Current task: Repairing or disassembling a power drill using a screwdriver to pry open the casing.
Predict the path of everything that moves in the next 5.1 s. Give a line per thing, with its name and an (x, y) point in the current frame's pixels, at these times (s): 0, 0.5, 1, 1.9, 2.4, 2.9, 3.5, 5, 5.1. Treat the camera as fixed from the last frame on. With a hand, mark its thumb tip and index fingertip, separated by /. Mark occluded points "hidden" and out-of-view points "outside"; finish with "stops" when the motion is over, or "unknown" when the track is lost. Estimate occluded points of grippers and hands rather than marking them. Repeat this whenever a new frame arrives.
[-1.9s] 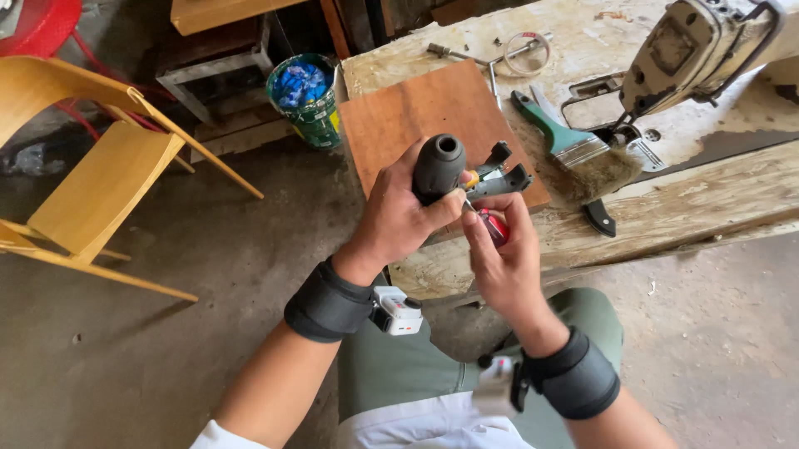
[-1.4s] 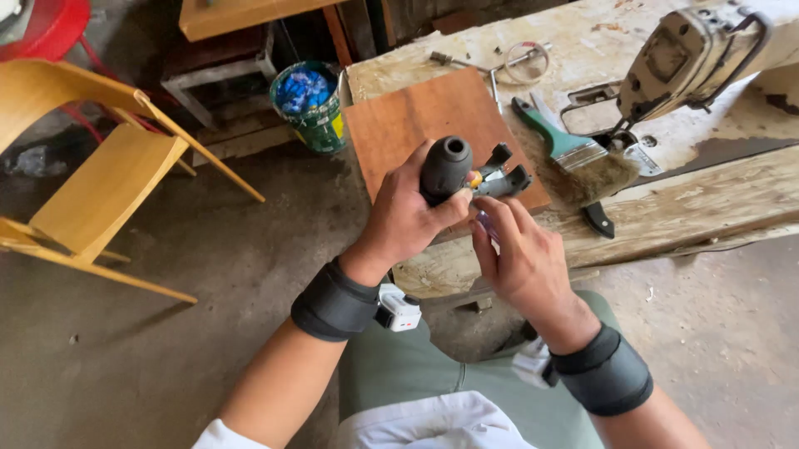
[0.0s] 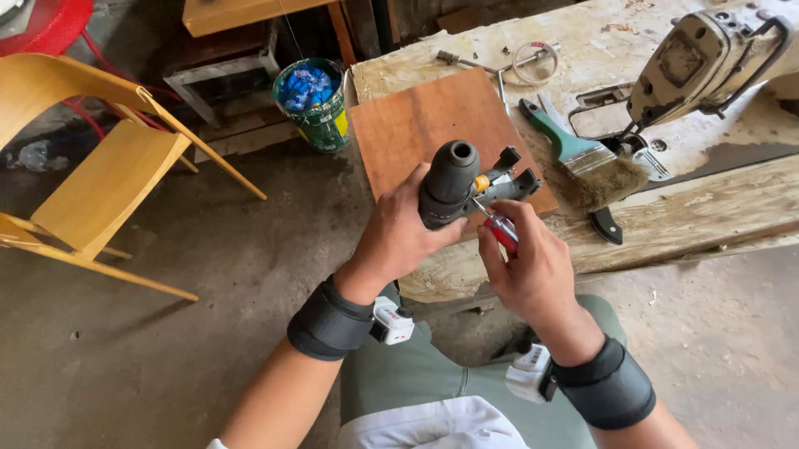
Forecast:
left hand: (465, 221)/(447, 181) (463, 207)/(443, 164) (458, 202)/(438, 168) (461, 204)/(441, 170) (462, 204)/(440, 174) (463, 206)/(439, 178) (465, 214)/(445, 177) (474, 218)/(460, 174) (467, 216)/(451, 180)
right hand: (483, 229)/(497, 206) (472, 222)/(479, 199) (478, 210)/(482, 209) (486, 225)/(498, 201) (476, 223)/(480, 196) (481, 219)/(477, 206) (468, 226)/(482, 208) (488, 218)/(485, 217) (482, 216)/(501, 205)

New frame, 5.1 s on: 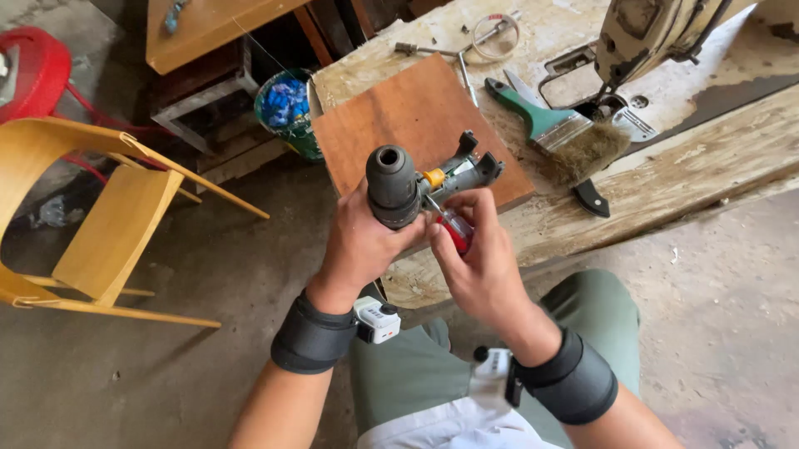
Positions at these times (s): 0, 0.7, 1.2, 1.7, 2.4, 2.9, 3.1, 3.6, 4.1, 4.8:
gray cordless drill with yellow trigger: (421, 185) (435, 234) (431, 249) (427, 214) (417, 195) stops
small red-handled screwdriver: (451, 224) (486, 266) (463, 259) (474, 220) (449, 234) (451, 238) (444, 237) (445, 239) (448, 239) (442, 228)
left hand: (425, 218)/(404, 185) (433, 258)/(431, 230) (448, 266)/(433, 234) (426, 227)/(413, 200) (417, 215)/(401, 192) stops
right hand: (434, 219)/(454, 203) (462, 264)/(462, 218) (457, 269)/(444, 239) (440, 232)/(450, 197) (437, 240)/(439, 216) (435, 240)/(439, 217) (433, 240)/(435, 215) (434, 240)/(437, 219) (438, 247)/(452, 219) (452, 223)/(448, 217)

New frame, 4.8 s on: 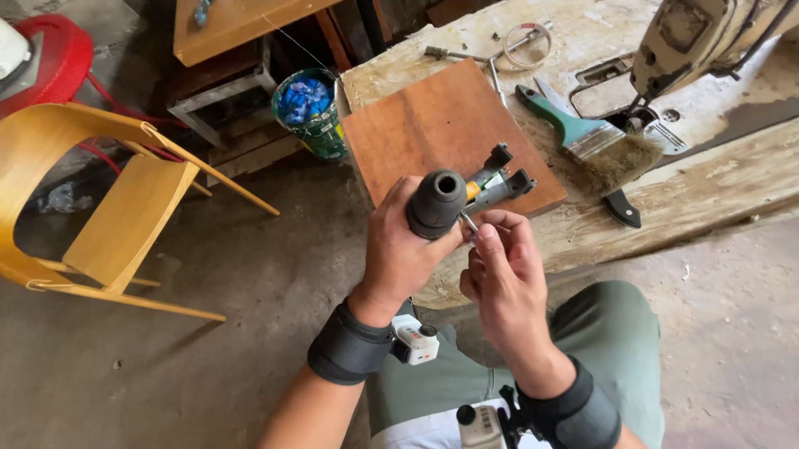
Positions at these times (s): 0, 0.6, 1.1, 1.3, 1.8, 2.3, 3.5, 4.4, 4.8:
right hand: (489, 229)/(483, 222) (466, 248)/(473, 228) (467, 249)/(480, 230) (470, 237)/(475, 220) (495, 218)/(483, 230) (466, 237)/(472, 219) (480, 234)/(476, 232) (477, 233)/(469, 230) (475, 232)/(489, 214)

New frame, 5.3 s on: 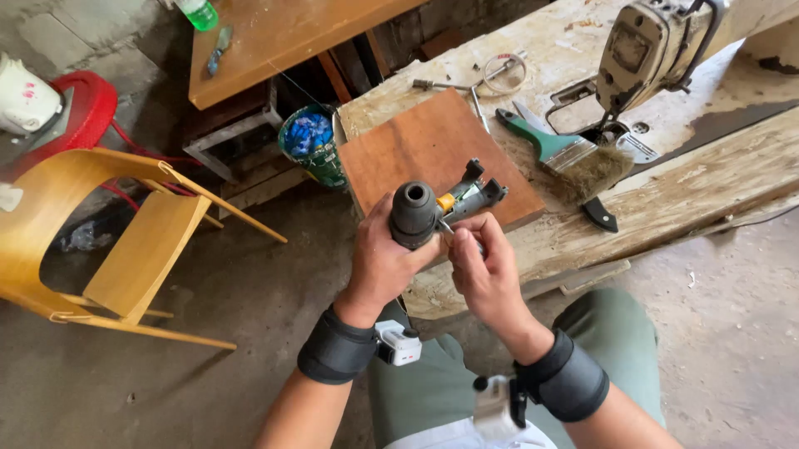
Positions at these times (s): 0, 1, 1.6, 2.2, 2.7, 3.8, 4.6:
gray cordless drill with yellow trigger: (437, 208) (449, 225) (440, 204) (436, 201) (414, 204) (419, 207) (419, 210)
small red-handled screwdriver: (471, 244) (473, 233) (517, 218) (530, 225) (522, 207) (540, 240) (527, 259)
left hand: (436, 234)/(420, 206) (454, 242)/(430, 205) (437, 223)/(414, 185) (431, 222)/(403, 190) (409, 216)/(390, 186) (492, 248)/(483, 206) (478, 266)/(501, 218)
right hand: (459, 240)/(455, 239) (473, 241)/(447, 212) (504, 216)/(501, 202) (505, 221)/(516, 201) (491, 234)/(494, 187) (510, 251)/(510, 210) (500, 266)/(495, 237)

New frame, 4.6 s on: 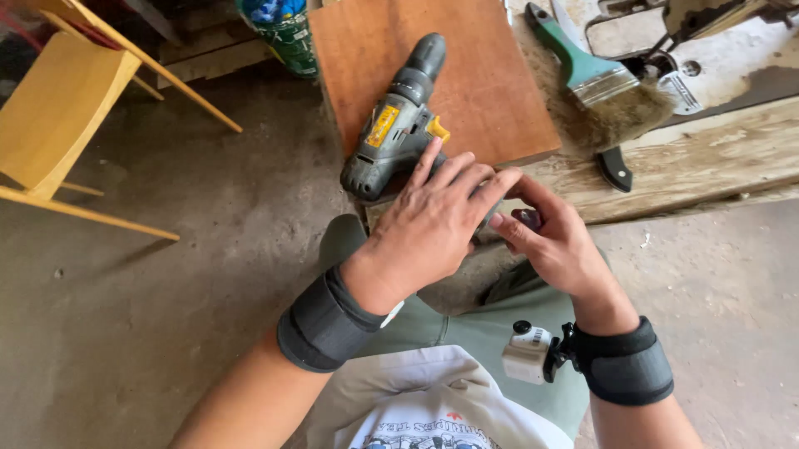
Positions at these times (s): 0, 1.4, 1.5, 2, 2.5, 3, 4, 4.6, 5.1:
gray cordless drill with yellow trigger: (407, 137) (407, 165) (411, 165) (402, 166) (389, 163) (382, 164) (381, 164) (388, 163) (381, 165)
small red-handled screwdriver: (527, 220) (483, 253) (486, 254) (493, 247) (492, 235) (478, 241) (481, 235) (469, 242) (503, 207)
left hand: (470, 221)/(514, 167) (433, 231)/(429, 261) (437, 237)/(434, 269) (439, 246)/(448, 259) (424, 246)/(447, 253) (418, 226)/(428, 259) (427, 227)/(454, 243) (433, 237)/(456, 242) (429, 235)/(447, 244)
right hand: (494, 223)/(493, 186) (453, 242)/(449, 231) (454, 244)/(452, 233) (463, 236)/(456, 227) (462, 230)/(459, 214) (441, 267)/(461, 191) (440, 258)/(460, 206) (457, 208)/(453, 234) (496, 202)/(475, 206)

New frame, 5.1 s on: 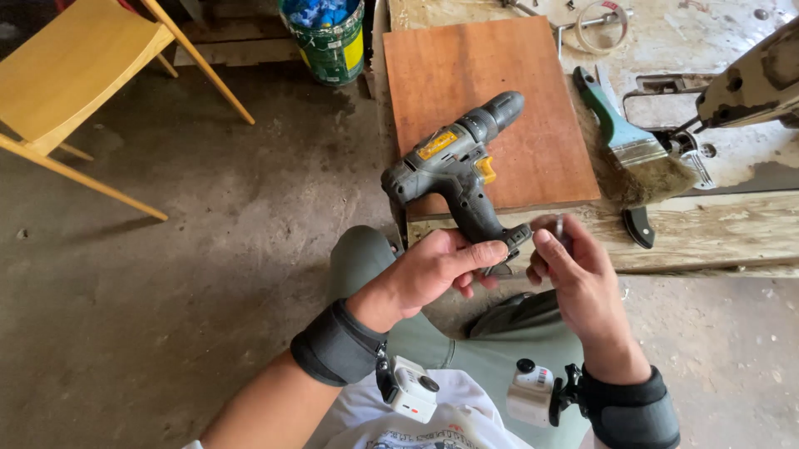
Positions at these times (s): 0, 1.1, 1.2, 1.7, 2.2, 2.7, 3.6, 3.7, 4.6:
gray cordless drill with yellow trigger: (456, 175) (493, 177) (495, 178) (503, 173) (494, 173) (487, 167) (458, 176) (450, 175) (460, 167)
small red-handled screwdriver: (558, 234) (605, 203) (610, 200) (607, 202) (600, 217) (600, 206) (489, 270) (477, 268) (511, 210)
left hand: (497, 250)/(503, 262) (470, 191)/(483, 153) (482, 181)/(510, 156) (513, 179)/(520, 168) (525, 196)/(526, 187) (536, 206)/(530, 204) (445, 223)/(445, 229) (436, 217)/(438, 225) (447, 218)/(443, 223)
right hand: (553, 229)/(528, 230) (600, 160)/(586, 181) (603, 157)/(585, 180) (603, 160)/(583, 186) (603, 169)/(581, 196) (588, 196)/(579, 198) (469, 261)/(462, 248) (454, 260)/(451, 251) (496, 198)/(498, 188)

